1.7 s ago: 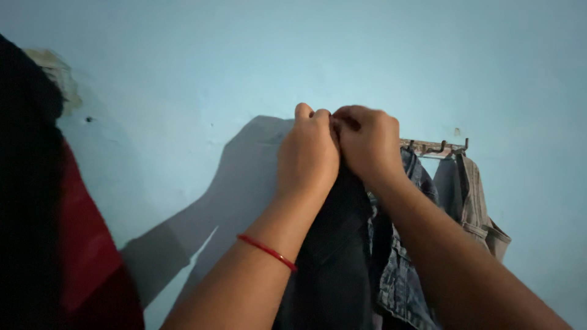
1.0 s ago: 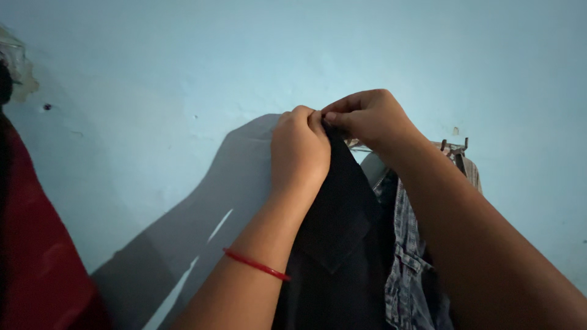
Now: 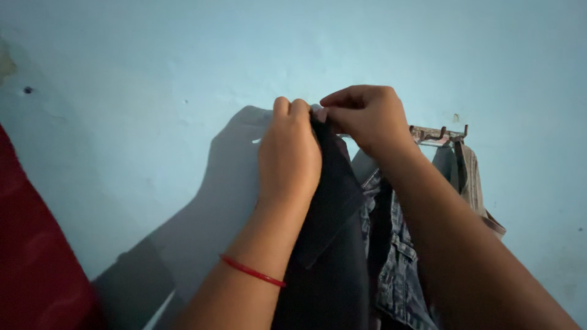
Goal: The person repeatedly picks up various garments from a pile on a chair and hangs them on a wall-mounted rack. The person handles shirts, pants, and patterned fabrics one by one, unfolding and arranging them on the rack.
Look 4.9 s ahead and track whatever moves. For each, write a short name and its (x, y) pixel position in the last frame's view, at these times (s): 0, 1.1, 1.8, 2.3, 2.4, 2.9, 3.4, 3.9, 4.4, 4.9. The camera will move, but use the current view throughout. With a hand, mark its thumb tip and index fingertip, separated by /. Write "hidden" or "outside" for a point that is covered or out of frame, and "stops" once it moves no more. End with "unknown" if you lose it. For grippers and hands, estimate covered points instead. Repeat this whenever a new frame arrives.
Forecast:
black collared shirt: (328, 248) outside stops
left hand: (308, 120)/(305, 117) (327, 176)/(309, 144) outside/(493, 328) outside outside unknown
right hand: (326, 112)/(328, 104) (348, 177)/(354, 132) outside outside outside unknown

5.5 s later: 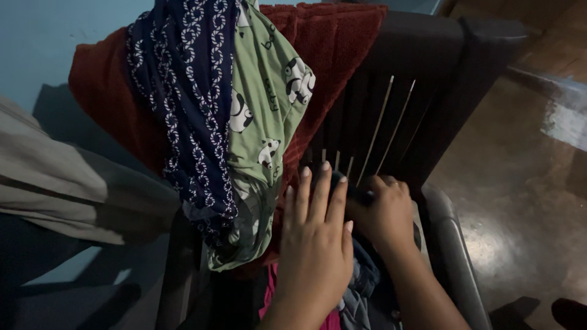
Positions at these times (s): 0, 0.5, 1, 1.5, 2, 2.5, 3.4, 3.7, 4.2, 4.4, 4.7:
dark blue denim garment: (361, 248) (356, 283) outside hidden hidden hidden hidden hidden hidden hidden hidden
left hand: (350, 221)/(340, 182) (332, 254)/(319, 207) outside unknown
right hand: (351, 198)/(369, 188) (346, 235)/(353, 226) outside unknown

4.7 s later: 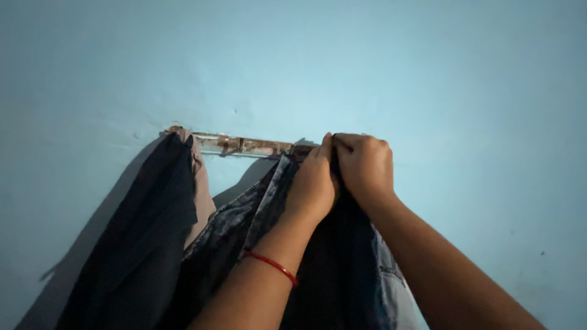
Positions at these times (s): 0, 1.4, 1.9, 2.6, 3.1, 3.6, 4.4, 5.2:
dark blue denim garment: (349, 261) (356, 312) outside stops
left hand: (325, 167)/(327, 132) (342, 208)/(348, 179) outside/(438, 294) outside outside outside outside outside
right hand: (339, 142)/(338, 136) (348, 208)/(353, 186) outside/(441, 301) outside outside outside outside outside

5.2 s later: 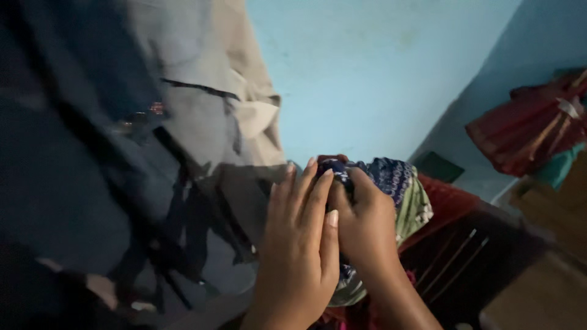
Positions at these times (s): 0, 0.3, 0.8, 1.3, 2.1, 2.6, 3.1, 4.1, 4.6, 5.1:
navy garment with white chain pattern: (371, 179) (248, 186) hidden hidden hidden hidden hidden hidden hidden hidden
left hand: (329, 213)/(324, 175) (225, 253)/(219, 184) unknown
right hand: (333, 182)/(338, 179) (254, 177)/(249, 182) outside unknown

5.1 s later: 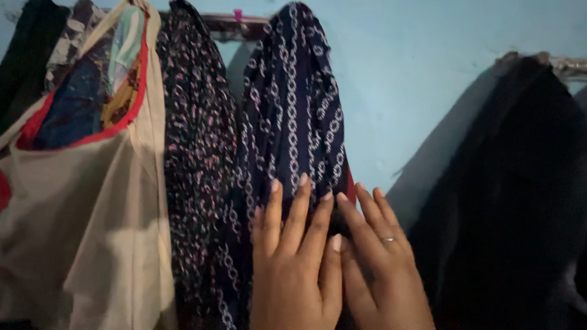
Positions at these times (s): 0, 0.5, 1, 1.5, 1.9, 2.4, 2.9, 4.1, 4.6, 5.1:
left hand: (333, 240)/(326, 197) outside/(392, 287) outside outside unknown
right hand: (342, 243)/(342, 198) outside/(408, 285) outside outside unknown

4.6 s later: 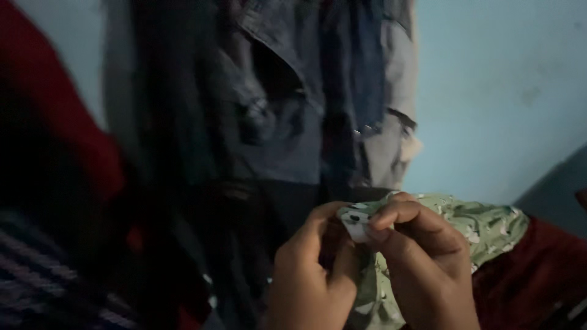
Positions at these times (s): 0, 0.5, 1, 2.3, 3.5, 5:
green panda-print top: (431, 225) (302, 250) outside outside outside outside
left hand: (349, 239)/(350, 210) (37, 213)/(69, 162) outside outside outside outside
right hand: (384, 231)/(380, 222) (11, 223)/outside unknown

